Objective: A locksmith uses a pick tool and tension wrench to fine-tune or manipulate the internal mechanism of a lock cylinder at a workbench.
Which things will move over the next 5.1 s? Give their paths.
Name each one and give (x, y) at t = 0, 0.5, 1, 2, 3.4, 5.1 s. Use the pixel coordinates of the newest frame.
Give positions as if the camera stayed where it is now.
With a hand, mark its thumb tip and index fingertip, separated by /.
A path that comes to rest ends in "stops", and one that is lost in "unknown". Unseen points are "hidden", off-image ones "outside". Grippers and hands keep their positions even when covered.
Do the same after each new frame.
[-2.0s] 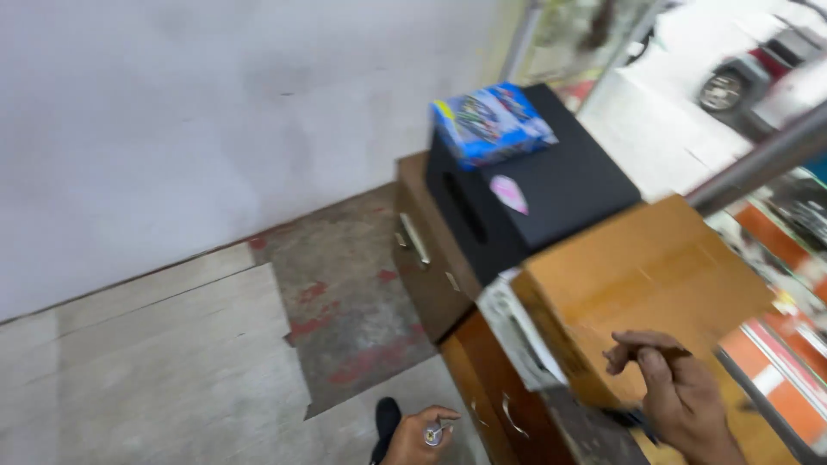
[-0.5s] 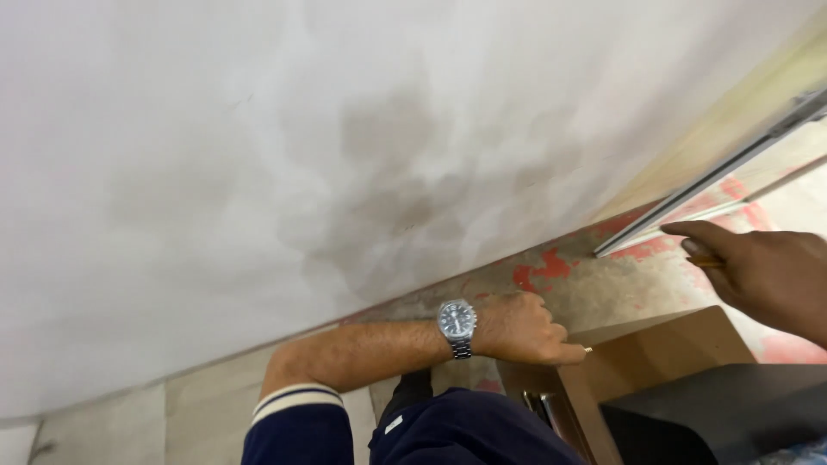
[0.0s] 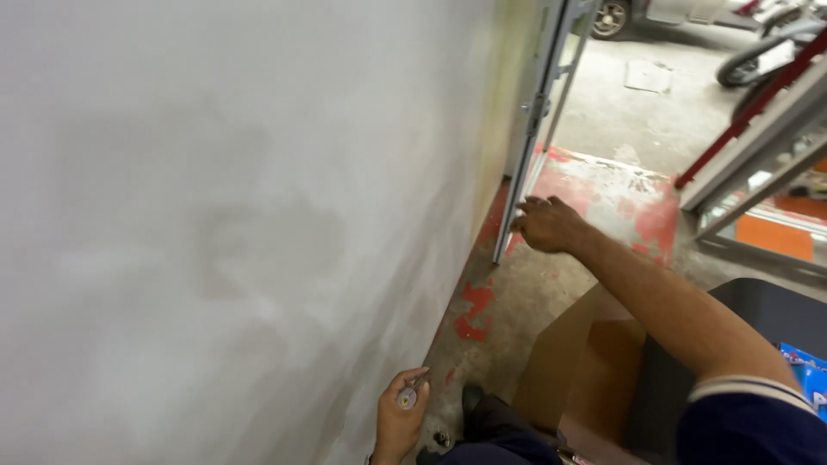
silver lock cylinder with tension wrench: (407, 397) (434, 293) (460, 265) (482, 255) outside outside
lock pick with yellow-brown handle: (552, 184) (522, 96) (538, 104) (588, 104) hidden outside
aluminium-framed glass door with signs: (540, 110) (553, 84) (556, 82) (615, 75) (681, 106) (681, 106)
left hand: (428, 383)/(430, 372) (451, 282)/(453, 279) (478, 260)/(481, 254) (502, 253)/(507, 249) outside outside
right hand: (522, 224)/(510, 230) (527, 92)/(542, 96) (531, 106)/(554, 91) (601, 89)/(600, 89) unknown

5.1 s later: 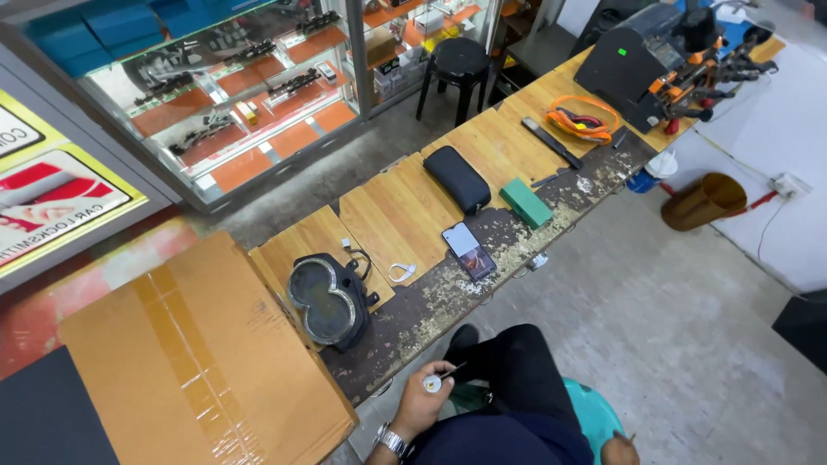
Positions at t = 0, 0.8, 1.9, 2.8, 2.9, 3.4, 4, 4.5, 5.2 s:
silver lock cylinder with tension wrench: (433, 384) (420, 311) (459, 260) (443, 306) (432, 312) (433, 318) (434, 318) (425, 316) (426, 326)
lock pick with yellow-brown handle: (631, 440) hidden hidden hidden hidden (573, 245) (521, 241) (518, 247) (523, 239)
green plastic stool: (581, 416) hidden hidden (458, 363) (454, 359) (462, 361) (474, 364) stops
left hand: (453, 379)/(455, 372) (431, 295)/(425, 286) (471, 247)/(465, 241) (449, 292)/(441, 287) (439, 296)/(429, 292) (441, 302)/(432, 295) (439, 302)/(430, 296) (428, 301)/(419, 298) (429, 308)/(421, 302)
right hand: (618, 425)/(613, 413) (589, 270)/(581, 274) (586, 322)/(579, 328) (589, 357)/(582, 359) (587, 346)/(582, 348) (563, 245)/(559, 257) (512, 247)/(513, 256) (507, 251)/(509, 257) (512, 245)/(511, 253)

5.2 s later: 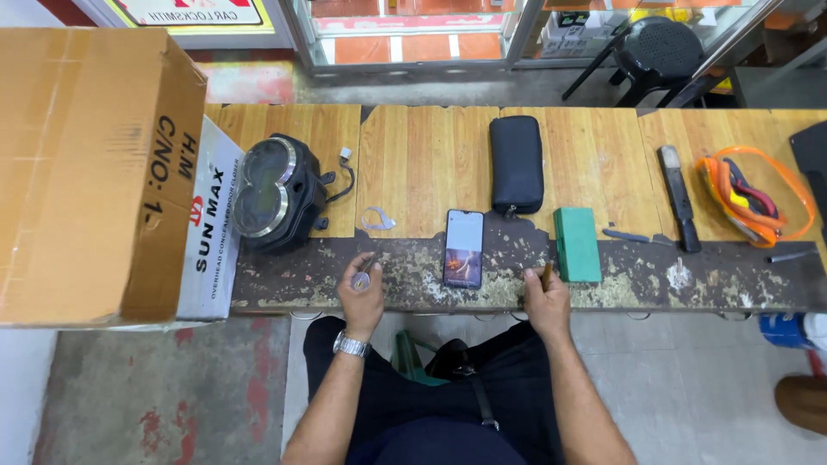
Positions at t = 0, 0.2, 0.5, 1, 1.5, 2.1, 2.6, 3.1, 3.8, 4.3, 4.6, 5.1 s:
silver lock cylinder with tension wrench: (360, 280) (360, 281) (362, 283) (365, 288) (402, 350) (402, 404) (402, 391) (425, 400) (432, 405) (441, 402) stops
lock pick with yellow-brown handle: (547, 274) (549, 273) (545, 270) (544, 272) (549, 274) (560, 308) (502, 440) outside outside (485, 451) (483, 429) (465, 415)
left hand: (379, 266)/(374, 254) (380, 268)/(375, 257) (381, 270)/(376, 258) (382, 274)/(379, 262) (429, 327)/(431, 320) (426, 374)/(434, 373) (431, 364)/(432, 357) (453, 378)/(455, 365) (454, 381)/(457, 370) (456, 383)/(464, 378) (458, 390)/(469, 376) (459, 400)/(469, 372)
right hand: (529, 271)/(522, 279) (531, 269)/(522, 277) (526, 266)/(521, 273) (527, 265)/(521, 272) (542, 269)/(524, 277) (565, 295)/(536, 296) (491, 443)/(467, 420) (448, 447)/(444, 444) (449, 451)/(436, 446) (453, 439)/(442, 433) (457, 426)/(447, 416) (446, 415)/(441, 403)

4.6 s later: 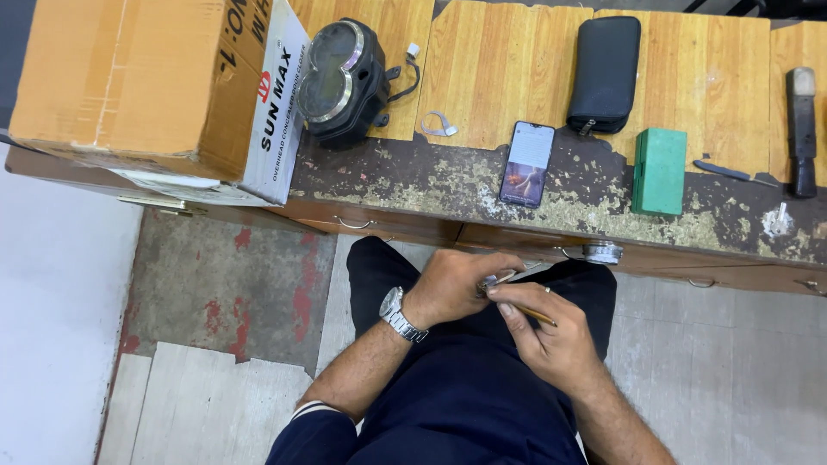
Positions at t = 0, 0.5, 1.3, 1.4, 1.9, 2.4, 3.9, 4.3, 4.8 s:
silver lock cylinder with tension wrench: (488, 283) (485, 288) (476, 295) (476, 293) (490, 288) (486, 277) (485, 279) (482, 282) (471, 278)
lock pick with yellow-brown handle: (529, 311) (511, 297) (493, 348) (497, 349) (523, 314) hidden (510, 308) (507, 314) (542, 318)
left hand: (504, 284)/(519, 268) (503, 296)/(519, 267) (497, 274)/(508, 266) (499, 272)/(508, 264) (514, 284)/(517, 260) (513, 276)/(521, 246) (500, 265)/(513, 249) (496, 266)/(510, 252) (504, 262)/(507, 249)
right hand: (502, 306)/(493, 295) (492, 296)/(488, 284) (468, 330)/(481, 325) (472, 326)/(483, 324) (502, 307)/(498, 296) (473, 296)/(471, 289) (487, 300)/(487, 290) (484, 305)/(484, 295) (521, 310)/(513, 297)

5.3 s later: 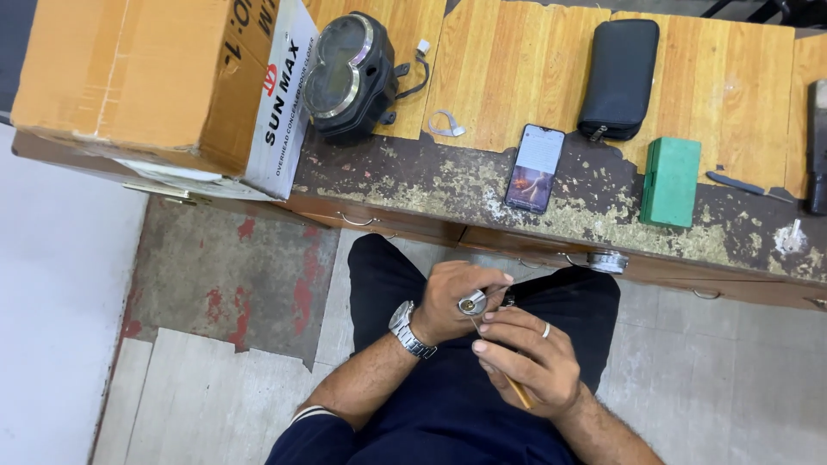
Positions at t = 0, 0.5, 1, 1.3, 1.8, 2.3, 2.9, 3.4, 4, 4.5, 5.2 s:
silver lock cylinder with tension wrench: (473, 304) (476, 306) (484, 294) (485, 289) (481, 286) (484, 294) (484, 289) stops
lock pick with yellow-brown handle: (505, 369) (508, 371) (522, 329) (515, 344) (515, 321) (519, 309) (517, 315) (519, 319) (524, 312) (512, 325) (517, 317)
left hand: (507, 291)/(510, 282) (503, 281)/(512, 280) (513, 285)/(515, 272) (506, 273)/(514, 265) (505, 279)/(508, 262) (502, 291)/(510, 267) (503, 286)/(512, 269) (508, 287)/(515, 270) (508, 288)/(518, 273) (504, 284)/(514, 265) (498, 279)/(507, 260)
right hand: (483, 354)/(479, 346) (481, 342)/(477, 335) (494, 319)/(492, 307) (488, 321)/(485, 312) (491, 310)/(486, 302) (496, 307)/(488, 296) (492, 309)/(487, 297) (494, 309)/(489, 300) (501, 306)/(495, 295) (490, 311)/(487, 301) (495, 304)/(492, 294)

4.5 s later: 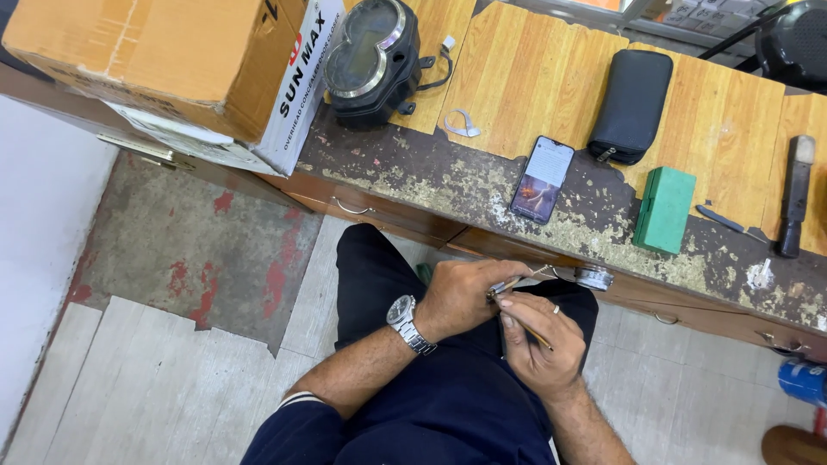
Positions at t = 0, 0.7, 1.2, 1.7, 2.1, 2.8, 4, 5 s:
silver lock cylinder with tension wrench: (496, 291) (497, 289) (498, 289) (497, 291) (497, 289) (492, 287) (493, 292) (473, 294)
lock pick with yellow-brown handle: (527, 328) (530, 321) (534, 313) (534, 323) (539, 320) (532, 307) (527, 318) (604, 317)
left hand: (514, 288)/(529, 270) (508, 282)/(522, 265) (510, 285)/(525, 268) (516, 287)/(527, 270) (513, 286)/(524, 266) (509, 282)/(520, 265) (514, 285)/(525, 271) (504, 285)/(513, 282)
right hand: (505, 312)/(504, 302) (509, 307)/(507, 296) (512, 304)/(510, 293) (513, 309)/(511, 300) (514, 310)/(512, 300) (510, 301)/(504, 291) (503, 310)/(506, 301) (597, 316)/(580, 297)

